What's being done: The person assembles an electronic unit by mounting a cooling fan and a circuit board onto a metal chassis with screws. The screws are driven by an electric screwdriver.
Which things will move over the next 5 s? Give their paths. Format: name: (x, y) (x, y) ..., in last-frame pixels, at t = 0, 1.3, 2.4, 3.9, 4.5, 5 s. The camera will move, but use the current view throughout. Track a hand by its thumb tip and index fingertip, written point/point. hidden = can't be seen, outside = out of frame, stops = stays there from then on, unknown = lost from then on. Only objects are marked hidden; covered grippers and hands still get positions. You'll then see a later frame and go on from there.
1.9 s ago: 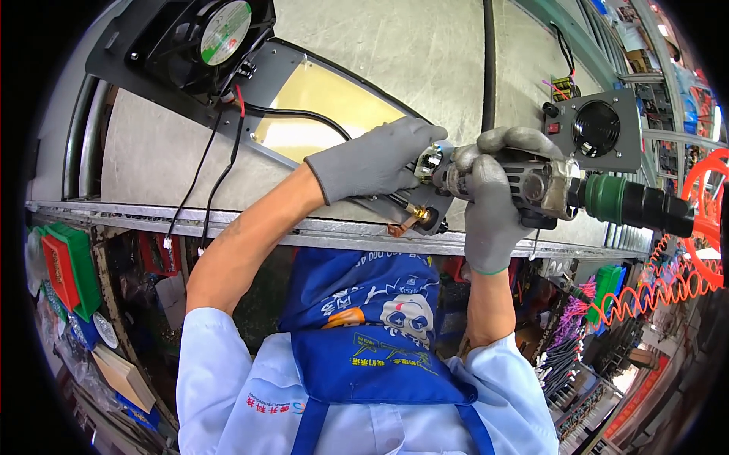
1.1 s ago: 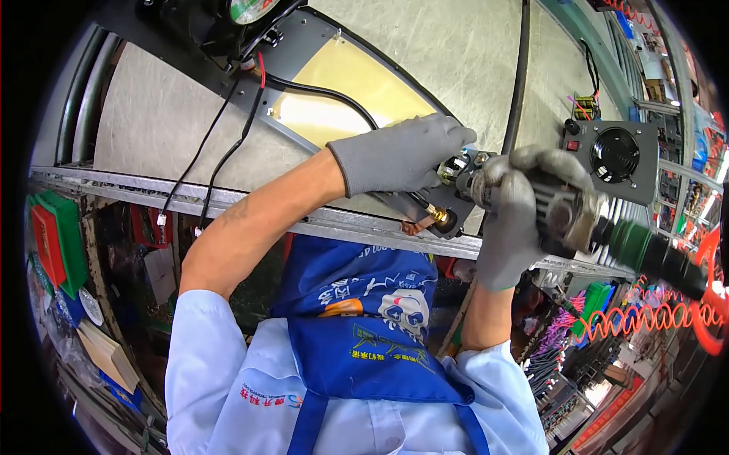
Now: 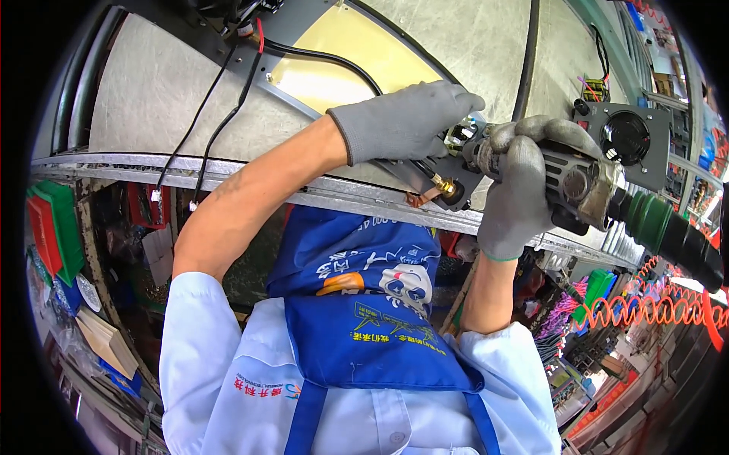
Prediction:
pneumatic screwdriver with green grip: (592, 191) (600, 197) (584, 223) (549, 268) (562, 291) (562, 291)
metal chassis with cooling fan and yellow sheet: (325, 63) (324, 58) (316, 45) (299, 23) (312, 23) (320, 11)
left hand: (443, 145)/(475, 106) (441, 145)/(480, 106) (422, 138)/(434, 104) (415, 70)/(430, 30) (438, 70)/(443, 31) (421, 55)/(443, 24)
right hand: (512, 139)/(543, 128) (512, 137)/(547, 126) (464, 145)/(495, 118) (532, 260)/(540, 261) (525, 259)/(535, 257) (510, 198)/(526, 194)

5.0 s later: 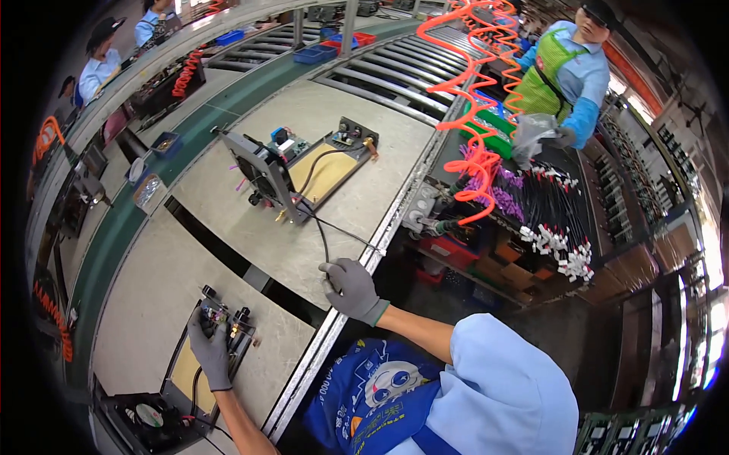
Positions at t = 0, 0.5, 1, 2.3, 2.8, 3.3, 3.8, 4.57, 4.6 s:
metal chassis with cooling fan and yellow sheet: (188, 373) (186, 374) (187, 375) (195, 374) (207, 372) (209, 373) (206, 360) stops
left hand: (221, 327)/(201, 307) (214, 320)/(200, 307) (214, 323)/(201, 310) (221, 313)/(210, 302) (232, 304)/(216, 293) (234, 302)/(217, 290) (233, 315)/(219, 310) (352, 426)/(358, 423) (342, 418)/(350, 417)

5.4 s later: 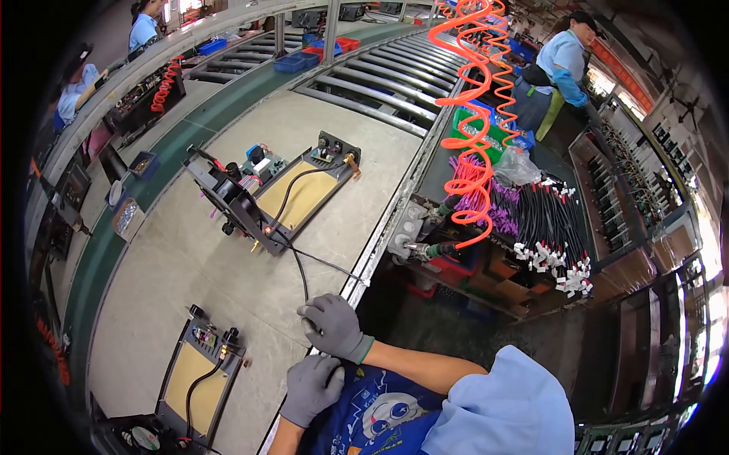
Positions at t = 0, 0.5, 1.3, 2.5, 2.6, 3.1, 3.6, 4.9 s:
metal chassis with cooling fan and yellow sheet: (191, 392) (191, 392) (191, 392) (166, 376) (164, 375) (171, 379) (142, 364) (140, 366)
left hand: (342, 369)/(338, 365) (341, 367)/(337, 363) (319, 383)/(313, 375) (191, 399)/(187, 404) (193, 402)/(188, 407) (201, 389)/(193, 391) (167, 383)/(159, 387) (167, 386)/(158, 398)
right hand: (309, 324)/(302, 310) (310, 325)/(303, 310) (316, 318)/(308, 307) (313, 319)/(307, 310) (316, 323)/(306, 311) (324, 293)/(316, 282) (318, 296)/(313, 286) (320, 308)/(312, 292)

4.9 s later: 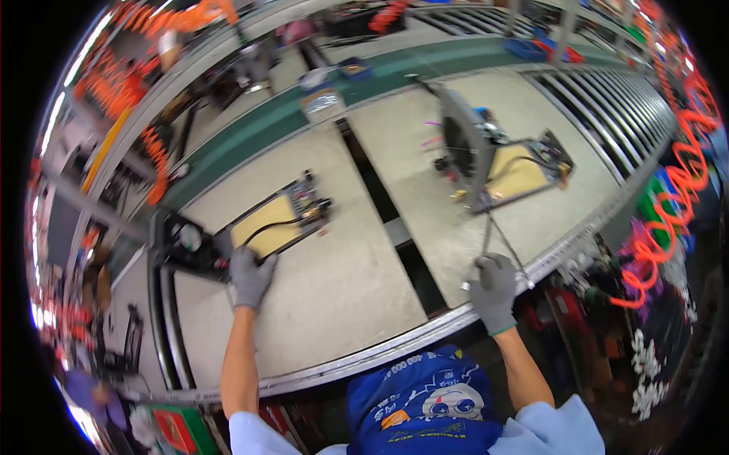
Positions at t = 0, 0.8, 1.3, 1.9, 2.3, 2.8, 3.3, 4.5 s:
metal chassis with cooling fan and yellow sheet: (260, 227) (278, 228) stops
left hand: (274, 258)/(256, 263) (300, 251)/(280, 252) (304, 259)/(288, 251) outside unknown
right hand: (475, 279)/(479, 262) (488, 267)/(489, 252) (435, 281)/(436, 266) (338, 361)/(334, 352) (331, 354)/(326, 345) (332, 352)/(325, 349) (337, 335)/(330, 330) (388, 320)/(383, 314)

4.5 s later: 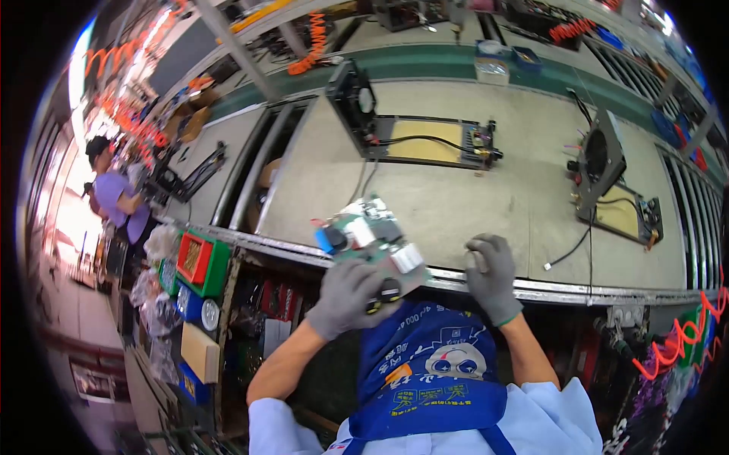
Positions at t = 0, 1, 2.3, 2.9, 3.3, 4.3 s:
green circuit board with capacitors: (374, 245) (433, 223) (431, 241) (440, 236) (433, 233) (457, 228)
black cable harness with white connectors: hidden hidden hidden hidden (539, 187) (534, 252)
left hand: (395, 301)/(384, 278) (400, 256)/(406, 218) (396, 243)/(413, 227) (420, 266)/(407, 218) (415, 274)/(413, 247) (426, 269)/(440, 259)
right hand: (472, 255)/(472, 246) (597, 362)/(603, 357) unknown

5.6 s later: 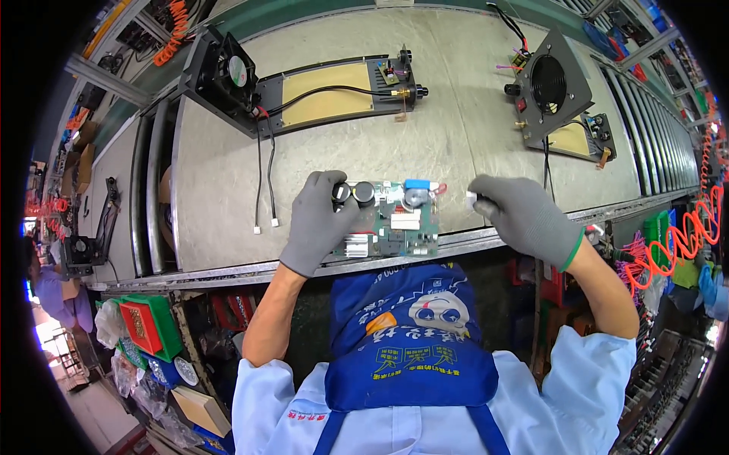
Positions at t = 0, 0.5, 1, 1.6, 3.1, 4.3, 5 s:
black cable harness with white connectors: (481, 201) (545, 114) (452, 126) (451, 132) (406, 125) (417, 112) (405, 126)
left hand: (350, 203)/(342, 178) (353, 214)/(336, 186) (378, 255)/(343, 204) (384, 260)/(350, 211) (367, 250)/(333, 198) (368, 236)/(333, 193) (375, 239)/(337, 193)
right hand: (477, 204)/(477, 197) (426, 148)/(435, 142) (375, 182)/(385, 180) (374, 188)/(385, 188) (363, 189)/(362, 181) (364, 177)/(366, 157) (466, 184)/(471, 168)

